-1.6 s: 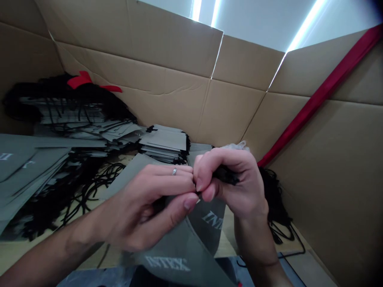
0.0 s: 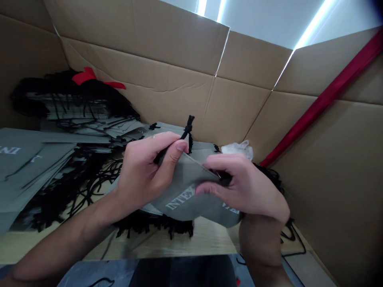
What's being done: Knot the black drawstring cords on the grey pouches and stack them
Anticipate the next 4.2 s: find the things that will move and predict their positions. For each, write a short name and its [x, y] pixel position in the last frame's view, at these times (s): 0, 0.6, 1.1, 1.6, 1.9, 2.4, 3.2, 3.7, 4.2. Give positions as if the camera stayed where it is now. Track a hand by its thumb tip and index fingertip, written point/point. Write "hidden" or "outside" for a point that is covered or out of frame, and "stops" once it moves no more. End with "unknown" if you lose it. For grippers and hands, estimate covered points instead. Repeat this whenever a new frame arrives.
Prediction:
grey INTEX drawstring pouch: [183, 191] [151, 143] [156, 166] [160, 173] [169, 178] [173, 180] [167, 178] stops
grey INTEX drawstring pouch: [224, 210] [227, 226] [226, 233] [222, 219] stops
left hand: [182, 143]/[184, 156] [136, 145]/[135, 156] [194, 169]/[187, 160] [203, 173]/[196, 164] [188, 168]/[181, 160] [181, 167]/[178, 160] [170, 182]/[167, 158] [169, 176]/[166, 165] [167, 176]/[170, 172]
right hand: [192, 190]/[208, 185] [210, 165]/[215, 158] [199, 195]/[200, 187] [195, 173]/[198, 167] [183, 172]/[186, 168] [179, 166]/[182, 167] [183, 173]/[184, 179] stops

